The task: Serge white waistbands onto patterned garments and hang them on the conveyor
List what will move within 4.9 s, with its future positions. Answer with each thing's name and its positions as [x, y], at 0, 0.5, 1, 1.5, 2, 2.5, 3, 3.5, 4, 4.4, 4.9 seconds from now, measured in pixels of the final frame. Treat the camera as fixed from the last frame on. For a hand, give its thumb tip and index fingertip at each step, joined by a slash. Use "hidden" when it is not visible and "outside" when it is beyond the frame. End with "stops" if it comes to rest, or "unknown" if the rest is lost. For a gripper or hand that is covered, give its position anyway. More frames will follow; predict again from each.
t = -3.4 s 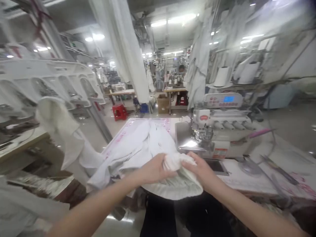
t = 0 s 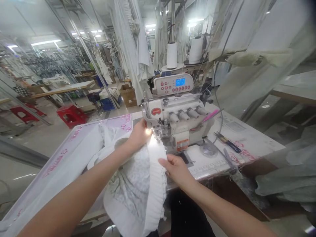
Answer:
pale patterned pants with white waistband: [116, 174] [121, 169] [120, 173] [120, 183] [122, 187] [115, 191] [112, 191] [111, 182] [115, 180] [116, 192] [113, 189]
left hand: [151, 128]/[153, 123] [152, 128]/[154, 124] [146, 138]/[144, 133] outside outside [147, 191]/[142, 176] [124, 171]/[128, 173] [124, 141]/[124, 148] [164, 230]/[166, 234] outside [147, 188]/[141, 177]
right hand: [160, 159]/[161, 165] [158, 155]/[163, 165] [162, 154]/[167, 166] [162, 236]/outside outside outside [159, 235]/outside [158, 181]/[166, 189] [158, 175]/[165, 181] outside outside

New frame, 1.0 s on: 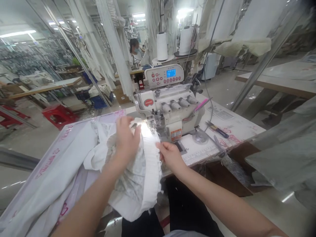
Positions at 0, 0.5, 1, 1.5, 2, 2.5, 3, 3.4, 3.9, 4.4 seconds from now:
pale patterned pants with white waistband: [116, 165] [117, 174] [119, 178] [112, 181] [109, 182] [108, 174] [111, 171] [113, 182] [110, 180] [105, 186]
left hand: [140, 130]/[137, 126] outside outside [143, 178]/[139, 167] [120, 162]/[124, 164] [117, 134]/[118, 141] [161, 208]/[163, 212] outside [144, 177]/[138, 168] [109, 157]/[111, 163]
right hand: [156, 144]/[161, 155] [159, 214]/[166, 222] [160, 227]/[168, 231] [158, 227]/outside [156, 213]/[156, 229] [153, 168]/[162, 175] [153, 163]/[160, 168] outside outside [159, 216]/[167, 230]

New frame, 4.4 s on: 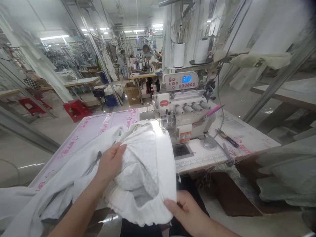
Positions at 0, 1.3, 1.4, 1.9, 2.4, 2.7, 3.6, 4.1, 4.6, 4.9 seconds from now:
pale patterned pants with white waistband: [121, 168] [117, 177] [123, 174] [121, 171] [124, 162] [123, 153] [124, 164] [124, 168] [126, 154] [126, 151]
left hand: [125, 145]/[126, 151] outside [163, 219]/[166, 223] [130, 155]/[130, 161] [131, 122]/[127, 131] [149, 140]/[149, 139] [147, 161]/[138, 150] [122, 147]/[122, 153] [133, 123]/[132, 128] [159, 156]/[158, 158]
right hand: [166, 202]/[171, 217] [161, 229]/outside [164, 221]/outside [167, 212]/[173, 234] [165, 169]/[170, 183] [162, 147]/[167, 158] [165, 222]/outside [168, 207]/[175, 222] [163, 155]/[168, 165] [161, 144]/[167, 152]

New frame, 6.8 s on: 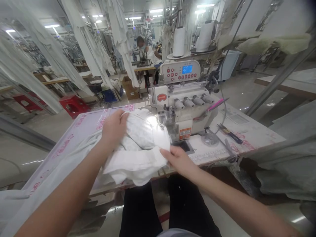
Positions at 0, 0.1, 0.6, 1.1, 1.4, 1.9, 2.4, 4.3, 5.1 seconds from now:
pale patterned pants with white waistband: [121, 150] [120, 152] [126, 145] [124, 144] [120, 143] [127, 150] [124, 148] [100, 183] [111, 169]
left hand: [127, 118]/[126, 124] [146, 138]/[148, 134] unknown
right hand: [161, 154]/[169, 165] [159, 144]/[167, 153] [162, 137]/[167, 145] [159, 148]/[165, 158] [159, 146]/[165, 156] [168, 139]/[169, 151] [160, 158]/[163, 171] [148, 232]/outside [162, 205]/[168, 215]

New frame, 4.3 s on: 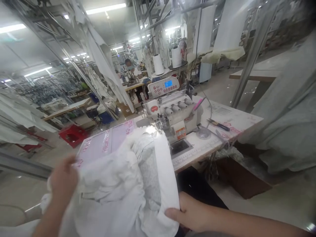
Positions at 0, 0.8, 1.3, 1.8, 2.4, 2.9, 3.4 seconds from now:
pale patterned pants with white waistband: [121, 184] [127, 173] [123, 168] [127, 189] [125, 187] [123, 167] [125, 162]
left hand: [102, 170]/[108, 169] [134, 143]/[133, 149] [154, 150]/[154, 149] outside [145, 170]/[143, 178] [133, 144]/[130, 151] [164, 153]/[157, 136]
right hand: [168, 214]/[171, 222] [174, 192]/[181, 199] [165, 156]/[173, 164] [174, 208]/[184, 219] [184, 221]/[198, 235] [170, 169]/[180, 179] [160, 141]/[168, 148]

